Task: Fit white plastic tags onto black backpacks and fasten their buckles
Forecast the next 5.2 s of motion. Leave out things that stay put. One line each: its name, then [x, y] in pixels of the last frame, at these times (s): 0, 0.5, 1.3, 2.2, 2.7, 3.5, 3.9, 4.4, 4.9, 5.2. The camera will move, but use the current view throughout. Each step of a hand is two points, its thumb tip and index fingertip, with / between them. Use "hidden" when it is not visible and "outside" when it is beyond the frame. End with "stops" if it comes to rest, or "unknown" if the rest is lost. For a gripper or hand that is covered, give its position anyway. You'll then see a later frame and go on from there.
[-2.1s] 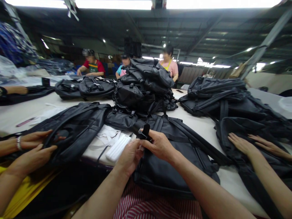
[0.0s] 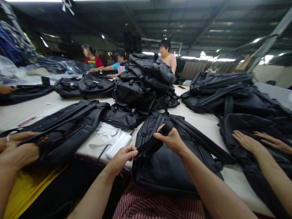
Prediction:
left hand: [138, 152]/[136, 155] [143, 150]/[144, 149] [145, 149]/[147, 138] [157, 153]/[155, 159] [151, 155]/[154, 161] [154, 165]/[154, 175] [150, 169]/[146, 181] [126, 147]/[127, 151] [130, 144]/[130, 142] [160, 153]/[163, 144]
right hand: [154, 135]/[158, 133] [156, 139]/[159, 137] [155, 138]/[157, 136] [160, 143]/[161, 138] [163, 156]/[162, 155] [175, 128]/[175, 125] [171, 139]/[171, 143] [180, 181]/[178, 170] [224, 180]/[220, 189] [220, 166]/[219, 173]

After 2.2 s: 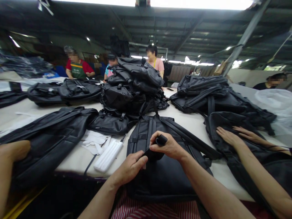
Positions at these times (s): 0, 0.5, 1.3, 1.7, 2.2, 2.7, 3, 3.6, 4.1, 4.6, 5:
left hand: [149, 159]/[148, 165] [143, 161]/[146, 167] [146, 172]/[147, 182] [143, 176]/[140, 190] [117, 156]/[118, 160] [122, 152]/[121, 150] [152, 158]/[154, 149] [196, 169]/[193, 165] [167, 135]/[168, 140] [163, 143]/[170, 147] [174, 151]/[175, 155]
right hand: [151, 148]/[152, 143] [155, 161]/[154, 160] [165, 131]/[165, 128] [163, 142]/[163, 146] [174, 184]/[171, 173] [213, 176]/[211, 186] [209, 163]/[209, 170] [179, 191]/[168, 182] [181, 177]/[180, 158] [170, 171]/[168, 167] [179, 158]/[176, 149]

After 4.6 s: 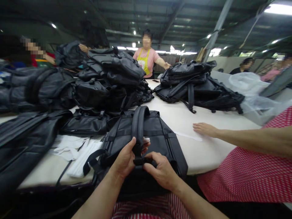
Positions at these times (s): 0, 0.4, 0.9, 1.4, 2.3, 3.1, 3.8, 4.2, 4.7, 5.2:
left hand: [137, 137]/[145, 140] [148, 143]/[150, 147] [161, 142]/[165, 147] [162, 133]/[163, 133] [169, 136]/[167, 134] [165, 137]/[165, 138] [164, 138]/[163, 138] [163, 139]/[162, 139] [162, 137]/[162, 137] [153, 133]/[157, 134]
right hand: [145, 164]/[144, 160] [152, 150]/[149, 142] [162, 134]/[159, 130] [162, 129]/[157, 124] [166, 132]/[162, 135] [172, 147]/[175, 151] [173, 153]/[179, 156] [172, 155]/[171, 156] [178, 158]/[170, 154] [169, 157]/[164, 151]

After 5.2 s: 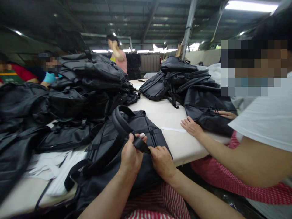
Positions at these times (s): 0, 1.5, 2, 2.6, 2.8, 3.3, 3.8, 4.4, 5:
black backpack: [126, 156] [121, 158] [122, 161] [123, 162] [124, 160] [126, 158] stops
left hand: [133, 134]/[135, 134] [103, 171]/[120, 145] [129, 165]/[127, 141] [137, 153]/[133, 164] [138, 158]/[135, 158] [151, 161]/[149, 157] [150, 159]/[146, 158] [148, 161]/[145, 160] [146, 160]/[143, 159]
right hand: [153, 154]/[149, 148] [146, 161]/[140, 155] [149, 155]/[145, 154] [144, 152]/[142, 149] [150, 155]/[144, 152] [153, 157]/[150, 152] [161, 161]/[154, 151] [161, 154]/[153, 151] [160, 155]/[154, 152]

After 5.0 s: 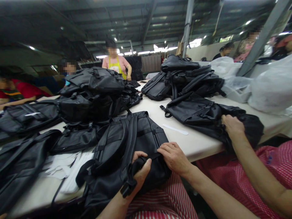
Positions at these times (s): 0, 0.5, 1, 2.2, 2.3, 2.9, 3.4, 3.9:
left hand: [148, 159]/[146, 158] [148, 159]/[147, 158] [138, 161]/[135, 156] [123, 137]/[133, 136] [125, 137]/[135, 134] [131, 139]/[140, 134] [133, 141]/[142, 136] [129, 140]/[140, 135]
right hand: [162, 154]/[156, 151] [155, 163]/[149, 151] [157, 156]/[153, 154] [139, 157]/[139, 144] [134, 151]/[135, 142] [135, 149]/[138, 144] [138, 151]/[141, 149] [145, 157]/[146, 157]

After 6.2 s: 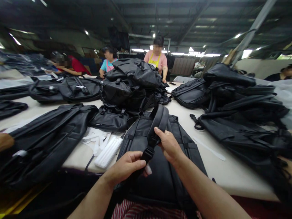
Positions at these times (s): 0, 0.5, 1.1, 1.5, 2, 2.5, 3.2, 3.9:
left hand: [148, 161]/[151, 165] [158, 156]/[160, 159] [156, 162]/[159, 161] [152, 167]/[156, 166] [148, 154]/[151, 148] [146, 175]/[149, 166] [145, 171]/[146, 163] [142, 167]/[147, 167]
right hand: [155, 128]/[152, 131] [161, 126]/[160, 132] [164, 124]/[162, 126] [162, 124]/[159, 127] [144, 173]/[141, 166] [153, 168]/[148, 170] [143, 160]/[144, 164] [150, 149]/[150, 151]

